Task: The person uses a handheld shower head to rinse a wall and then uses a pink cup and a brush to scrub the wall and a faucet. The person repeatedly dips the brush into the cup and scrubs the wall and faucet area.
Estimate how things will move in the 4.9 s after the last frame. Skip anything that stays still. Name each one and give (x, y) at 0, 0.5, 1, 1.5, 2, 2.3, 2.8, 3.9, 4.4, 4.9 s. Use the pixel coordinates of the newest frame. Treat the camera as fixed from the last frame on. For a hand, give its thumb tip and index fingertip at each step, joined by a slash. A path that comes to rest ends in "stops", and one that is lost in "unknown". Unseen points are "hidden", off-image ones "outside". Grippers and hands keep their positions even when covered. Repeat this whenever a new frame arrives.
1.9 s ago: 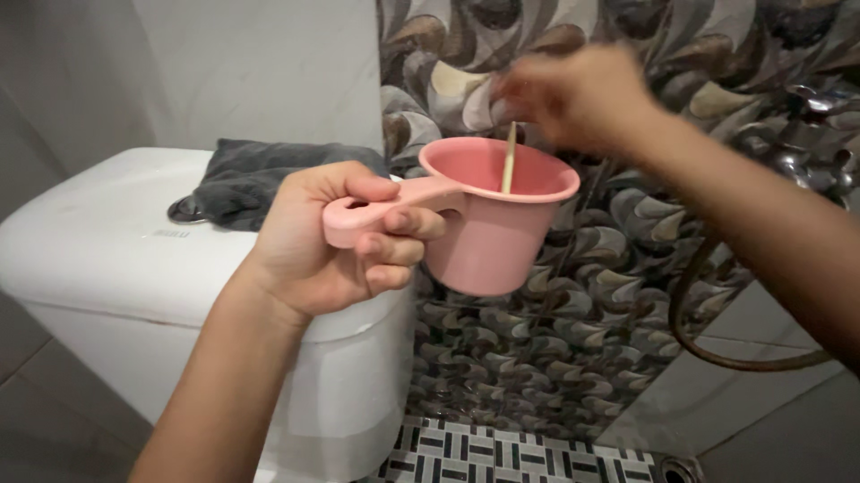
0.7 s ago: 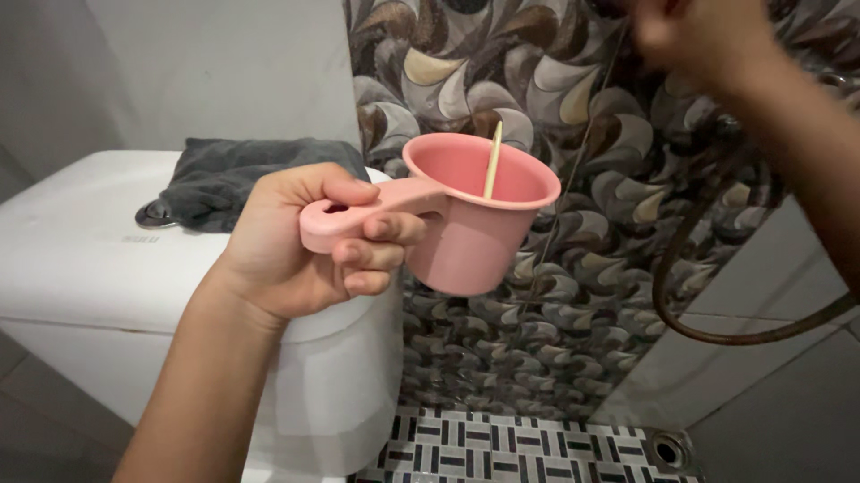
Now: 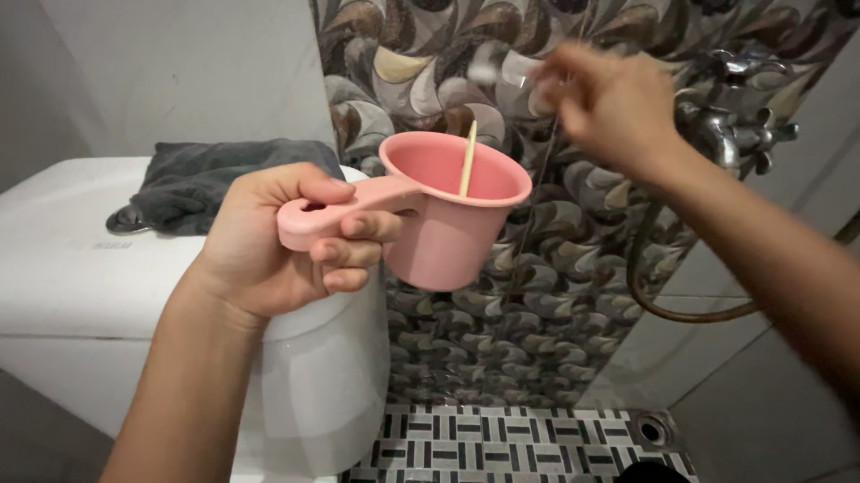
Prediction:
pink plastic dipper cup: (447, 208) (449, 209) (452, 209) (451, 217) (450, 217) (446, 216) (439, 217) (440, 340) (434, 313) (445, 333)
clear toothbrush with white head: (535, 82) (585, 60) (544, 106) (565, 77) (596, 77) (546, 144) (575, 138) (525, 217) (500, 197) (469, 239)
cream-handled paintbrush: (466, 173) (471, 172) (475, 171) (473, 179) (470, 181) (466, 180) (461, 182) (445, 313) (440, 279) (442, 304)
left hand: (333, 184)/(393, 200) (329, 186)/(397, 205) (328, 184)/(387, 205) (328, 194)/(395, 215) (328, 196)/(395, 217) (321, 195)/(389, 217) (313, 195)/(384, 215) (401, 403)/(424, 395) (405, 388)/(432, 366) (437, 396)/(454, 393)
right hand: (550, 85)/(548, 76) (576, 86)/(572, 101) (570, 110)/(570, 114) (580, 93)/(578, 100) (589, 110)/(587, 122) (563, 149)/(571, 157) (578, 154)/(575, 161) (543, 222)/(538, 204) (519, 219)/(500, 206) (499, 238)/(476, 226)

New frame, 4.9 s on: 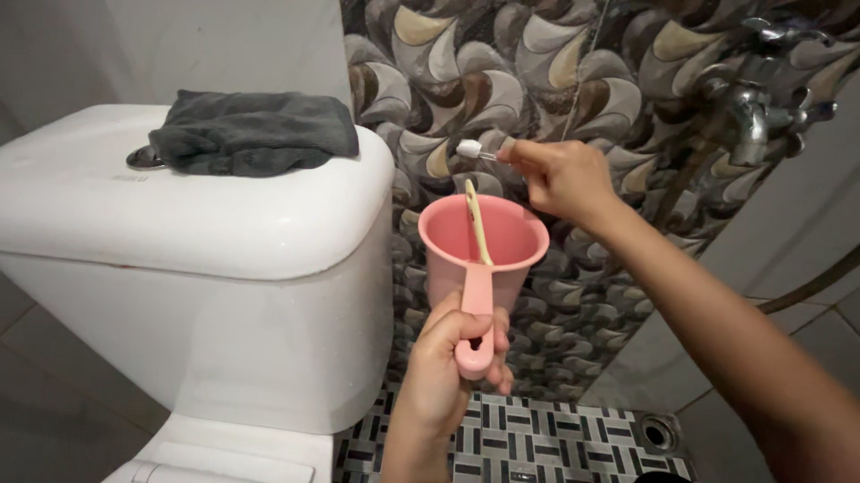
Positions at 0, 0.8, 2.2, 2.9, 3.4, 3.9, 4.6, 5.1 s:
pink plastic dipper cup: (481, 258) (450, 264) (440, 268) (457, 278) (457, 307) (447, 303) (447, 308) (466, 301)
clear toothbrush with white head: (500, 158) (469, 157) (416, 126) (413, 140) (446, 156) (435, 199) (448, 184) (456, 223)
cream-handled paintbrush: (478, 228) (449, 234) (437, 240) (456, 249) (454, 283) (445, 277) (449, 281) (468, 277)
left hand: (474, 318)/(490, 316) (433, 331)/(452, 321) (434, 327)/(449, 324) (447, 350)/(472, 320) (441, 388)/(465, 361) (436, 385)/(463, 348) (429, 398)/(458, 357) (444, 398)/(469, 346)
right hand: (533, 158)/(509, 144) (498, 150)/(477, 144) (439, 138)/(423, 129) (445, 159)/(421, 144) (469, 181)/(451, 171) (452, 214)/(438, 203) (464, 205)/(448, 191) (484, 218)/(468, 209)

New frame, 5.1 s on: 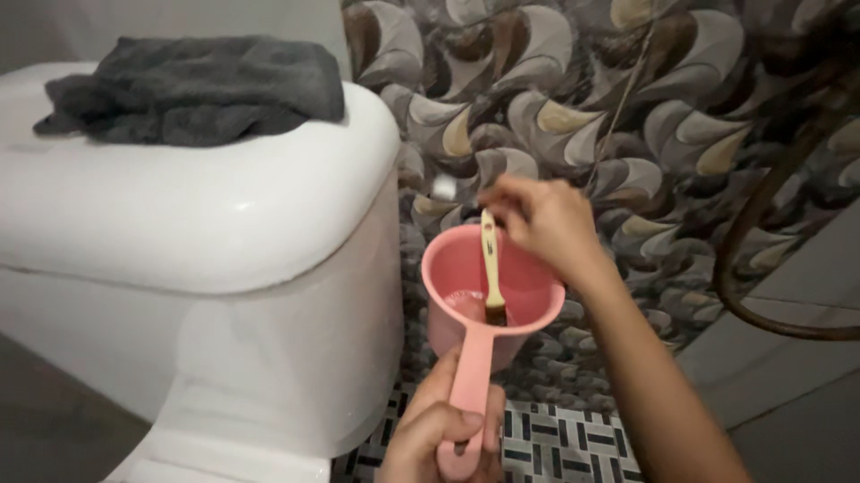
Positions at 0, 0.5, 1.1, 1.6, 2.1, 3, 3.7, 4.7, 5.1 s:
pink plastic dipper cup: (489, 297) (482, 294) (480, 292) (493, 288) (497, 292) (498, 294) (503, 293) (490, 318) (496, 313)
clear toothbrush with white head: (477, 200) (508, 195) (589, 123) (593, 140) (563, 188) (575, 201) (589, 200) (608, 206) (623, 195)
cream-handled paintbrush: (492, 268) (482, 266) (479, 264) (492, 260) (498, 264) (499, 267) (503, 265) (493, 290) (496, 286)
left hand: (463, 418)/(490, 347) (453, 428)/(481, 352) (457, 423)/(477, 349) (468, 430)/(492, 345) (475, 433)/(497, 349) (478, 437)/(502, 349) (476, 433)/(495, 350) (468, 427)/(494, 369) (478, 434)/(504, 360)
right hand: (511, 194)/(492, 184) (536, 189)/(527, 180) (589, 152)/(584, 143) (599, 164)/(591, 156) (592, 186)/(581, 178) (610, 194)/(601, 184) (614, 195)/(614, 188) (624, 217)/(627, 218) (631, 208)/(632, 208)

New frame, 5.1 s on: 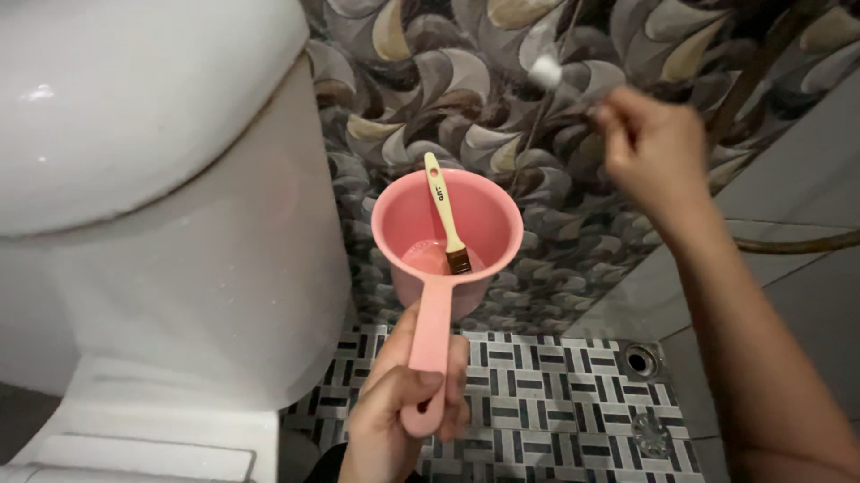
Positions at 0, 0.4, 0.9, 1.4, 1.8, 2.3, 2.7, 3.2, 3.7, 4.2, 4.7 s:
pink plastic dipper cup: (445, 244) (429, 243) (439, 251) (445, 249) (442, 247) (442, 248) (446, 249) (447, 250) (442, 250) (441, 274) (440, 270)
clear toothbrush with white head: (589, 103) (595, 100) (558, 153) (538, 163) (524, 164) (506, 168) (515, 171) (520, 166) (523, 153) (526, 158) (549, 178)
cream-handled paintbrush: (445, 213) (428, 213) (437, 221) (445, 220) (443, 218) (442, 218) (444, 219) (446, 218) (440, 220) (442, 243) (442, 243)
left hand: (425, 377)/(456, 295) (419, 362)/(448, 305) (424, 365)/(453, 300) (421, 370)/(454, 298) (421, 370)/(453, 301) (426, 371)/(455, 299) (427, 371)/(458, 297) (429, 369)/(460, 296) (426, 368)/(459, 299) (403, 376)/(440, 313) (405, 393)/(435, 315)
right hand: (597, 119)/(598, 120) (602, 131)/(601, 135) (570, 165)/(571, 164) (554, 164)/(564, 171) (539, 164)/(543, 171) (532, 169)/(530, 166) (536, 170)/(541, 174) (541, 167)/(545, 172) (534, 164)/(542, 168) (538, 176)/(544, 179) (561, 195)/(561, 195)

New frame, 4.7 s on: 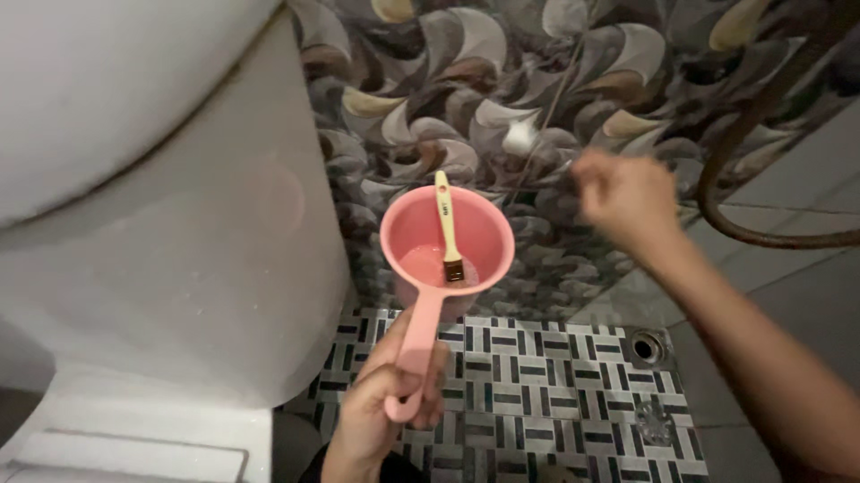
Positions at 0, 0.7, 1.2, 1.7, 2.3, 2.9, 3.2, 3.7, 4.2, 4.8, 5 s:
pink plastic dipper cup: (445, 254) (449, 244) (442, 241) (433, 244) (417, 248) (410, 247) (413, 250) (415, 247) (412, 243) stops
clear toothbrush with white head: (562, 157) (591, 155) (597, 131) (554, 132) (482, 183) (468, 154) (463, 90) (447, 79) (432, 89) (403, 172) (379, 110)
cream-handled paintbrush: (447, 225) (451, 214) (443, 210) (434, 214) (416, 219) (407, 217) stops
left hand: (407, 382)/(439, 301) (412, 372)/(446, 289) (407, 367)/(443, 283) (398, 358)/(435, 289) (392, 350)/(424, 292) (398, 346)/(427, 293) (401, 351)/(429, 288) (403, 346)/(432, 296) stops
right hand: (574, 175)/(574, 175) (603, 171)/(603, 172) (609, 157)/(607, 161) (564, 154)/(564, 156) (498, 181)/(508, 183) (482, 155)/(497, 151) (510, 131)/(478, 100) (497, 129)/(457, 104) (479, 136)/(443, 110) (425, 165)/(400, 156) (428, 143)/(395, 123)

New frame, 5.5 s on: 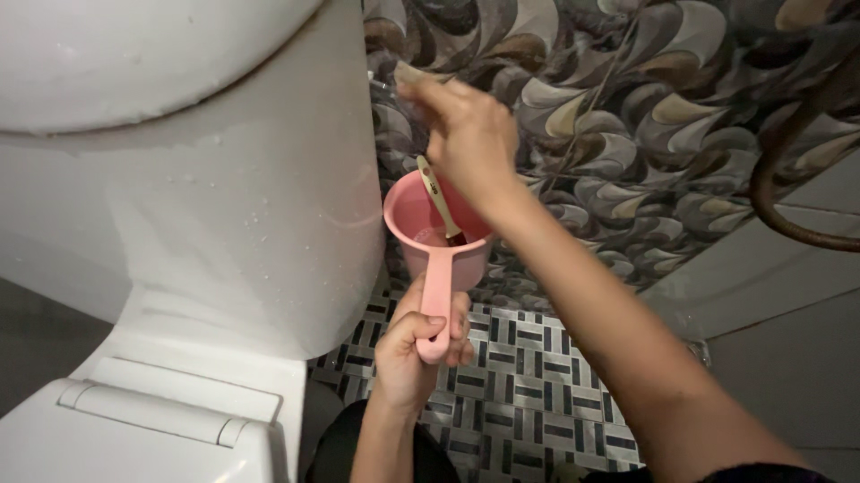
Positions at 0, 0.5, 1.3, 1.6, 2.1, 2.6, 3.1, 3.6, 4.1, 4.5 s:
pink plastic dipper cup: (439, 229) (439, 231) (445, 228) (455, 227) (507, 228) (522, 225) (531, 238) (562, 251) (582, 256) (590, 257)
clear toothbrush with white head: (392, 90) (386, 57) (480, 70) (487, 135) (540, 83) (599, 118) (645, 107) (649, 146) (652, 194) (648, 202)
cream-handled paintbrush: (439, 203) (439, 205) (437, 204) (448, 203) (501, 203) (519, 202) (526, 216) (560, 229) (580, 234) (589, 234)
left hand: (431, 319)/(458, 280) (432, 321)/(459, 286) (435, 321)/(462, 282) (442, 327)/(472, 279) (485, 333)/(515, 272) (493, 341)/(518, 270) (529, 360)/(533, 287) (541, 385)/(550, 306) (557, 390)/(567, 311) (556, 392)/(569, 310)
right hand: (431, 125)/(410, 104) (424, 92)/(398, 67) (523, 103)/(498, 83) (538, 135)/(516, 120) (601, 108)/(566, 77) (652, 136)/(626, 113) (687, 133)/(675, 111) (676, 166)/(676, 159) (679, 205)/(675, 187) (671, 217)/(665, 209)

